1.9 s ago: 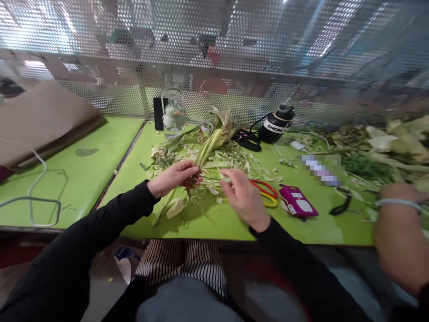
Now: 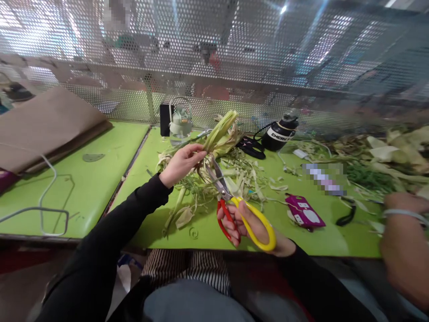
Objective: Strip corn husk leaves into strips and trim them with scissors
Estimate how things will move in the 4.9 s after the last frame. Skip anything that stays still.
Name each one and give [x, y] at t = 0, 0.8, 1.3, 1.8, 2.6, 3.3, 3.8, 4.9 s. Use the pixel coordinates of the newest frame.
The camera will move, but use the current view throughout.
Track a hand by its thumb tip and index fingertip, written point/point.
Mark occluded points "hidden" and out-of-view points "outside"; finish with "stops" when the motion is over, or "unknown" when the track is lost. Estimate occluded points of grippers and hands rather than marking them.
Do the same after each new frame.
corn husk leaf bunch: [215, 137] [215, 139] [215, 137] [220, 144] [227, 154] [210, 155] [213, 164] [219, 161]
left hand: [206, 153]/[206, 152] [208, 154]/[207, 154] [205, 154]/[206, 152] [207, 156]/[208, 155] [217, 168]/[215, 170] [217, 173]/[217, 172] [214, 164]/[211, 164] [220, 170]/[214, 178]
right hand: [240, 201]/[221, 217] [234, 196]/[223, 215] [235, 204]/[216, 222] [231, 199]/[218, 219] [226, 164]/[223, 161] [216, 163]/[206, 164] [225, 157]/[224, 162] [222, 160]/[223, 165]

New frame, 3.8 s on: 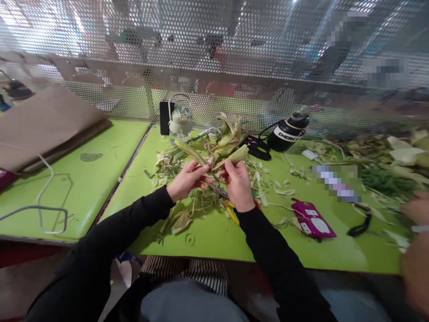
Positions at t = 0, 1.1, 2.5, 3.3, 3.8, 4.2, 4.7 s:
corn husk leaf bunch: [212, 166] [218, 163] [202, 170] [210, 173] [214, 176] [210, 172] [205, 166]
left hand: [213, 167]/[210, 166] [219, 173]/[213, 181] [204, 164]/[199, 168] [212, 170]/[206, 172] [210, 174]/[208, 168] [207, 171]/[202, 169] [208, 171]/[205, 168]
right hand: [224, 160]/[224, 164] [222, 163]/[223, 168] [203, 183]/[200, 183] [216, 165]/[217, 167] [216, 163]/[219, 166] [206, 177]/[207, 169] [205, 178]/[204, 174]

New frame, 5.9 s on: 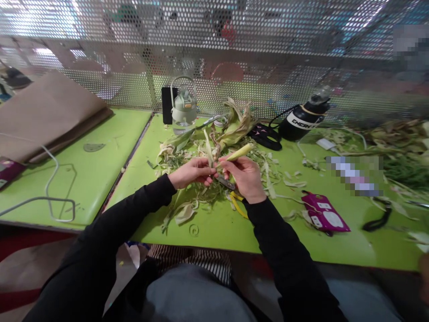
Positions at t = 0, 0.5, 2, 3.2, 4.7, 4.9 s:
corn husk leaf bunch: [217, 161] [219, 157] [222, 162] [224, 161] [221, 153] [218, 155]
left hand: [218, 172]/[217, 169] [219, 169]/[219, 169] [221, 168]/[216, 175] [221, 169]/[216, 176] [220, 168]/[219, 168] [216, 163]/[218, 166]
right hand: [221, 161]/[221, 163] [224, 155]/[225, 155] [231, 154]/[233, 159] [300, 135]/[285, 141] [220, 161]/[222, 164] [223, 159]/[223, 162]

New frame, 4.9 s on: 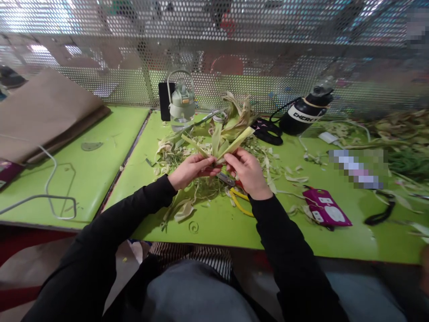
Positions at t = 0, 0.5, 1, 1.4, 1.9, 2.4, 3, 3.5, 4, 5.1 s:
corn husk leaf bunch: [217, 151] [216, 157] [212, 154] [212, 157] [218, 157] [219, 161] [220, 161] [211, 157] [213, 158] [218, 161]
left hand: [215, 160]/[217, 162] [214, 161]/[216, 165] [213, 155]/[213, 152] [212, 156]/[211, 154] [218, 168]/[220, 169] [213, 173]/[222, 174] [208, 155]/[219, 161] [208, 155]/[208, 155] [207, 157]/[209, 155] [213, 166]/[215, 163]
right hand: [222, 155]/[222, 158] [216, 162]/[215, 158] [216, 161]/[216, 162] [214, 161]/[216, 161] [225, 151]/[224, 149] [220, 154]/[223, 156] [228, 148]/[230, 155] [211, 166]/[209, 159] [213, 163]/[210, 162] [217, 164]/[220, 159]

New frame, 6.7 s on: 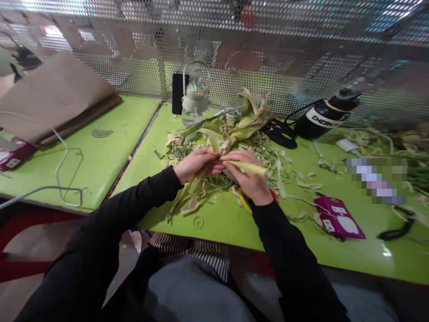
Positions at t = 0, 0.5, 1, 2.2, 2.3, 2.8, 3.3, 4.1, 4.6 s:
corn husk leaf bunch: [222, 158] [215, 156] [218, 158] [223, 160] [223, 160] [224, 160] [224, 160] [221, 168] [213, 164]
left hand: [217, 155]/[219, 157] [210, 148]/[207, 150] [216, 154]/[214, 157] [217, 160]/[221, 158] [219, 160]/[222, 160] [218, 165]/[223, 162] [216, 163]/[222, 161] [217, 164]/[228, 160] [212, 155]/[215, 153]
right hand: [224, 163]/[219, 161] [224, 170]/[213, 163] [216, 170]/[211, 167] [226, 159]/[228, 159] [225, 161]/[228, 159] [222, 163]/[227, 159] [222, 163]/[224, 159] [226, 159]/[227, 160] [221, 169]/[214, 163]

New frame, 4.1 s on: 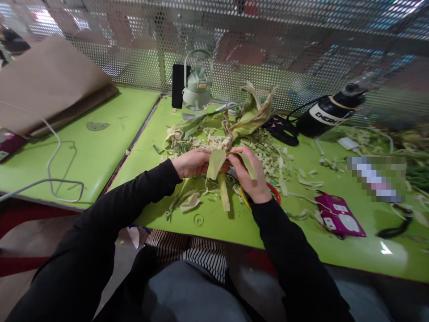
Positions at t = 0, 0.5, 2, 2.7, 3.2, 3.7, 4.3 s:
corn husk leaf bunch: [223, 164] [215, 159] [222, 154] [229, 151] [232, 158] [227, 160] [229, 171]
left hand: [219, 160]/[230, 156] [214, 150]/[217, 148] [222, 163]/[223, 164] [230, 159]/[223, 165] [233, 168]/[228, 171] [228, 163]/[224, 169] [226, 170]/[224, 176]
right hand: [229, 155]/[230, 155] [223, 165]/[216, 158] [224, 159]/[227, 152] [228, 154]/[231, 150] [226, 160]/[230, 164] [232, 155]/[228, 152] unknown

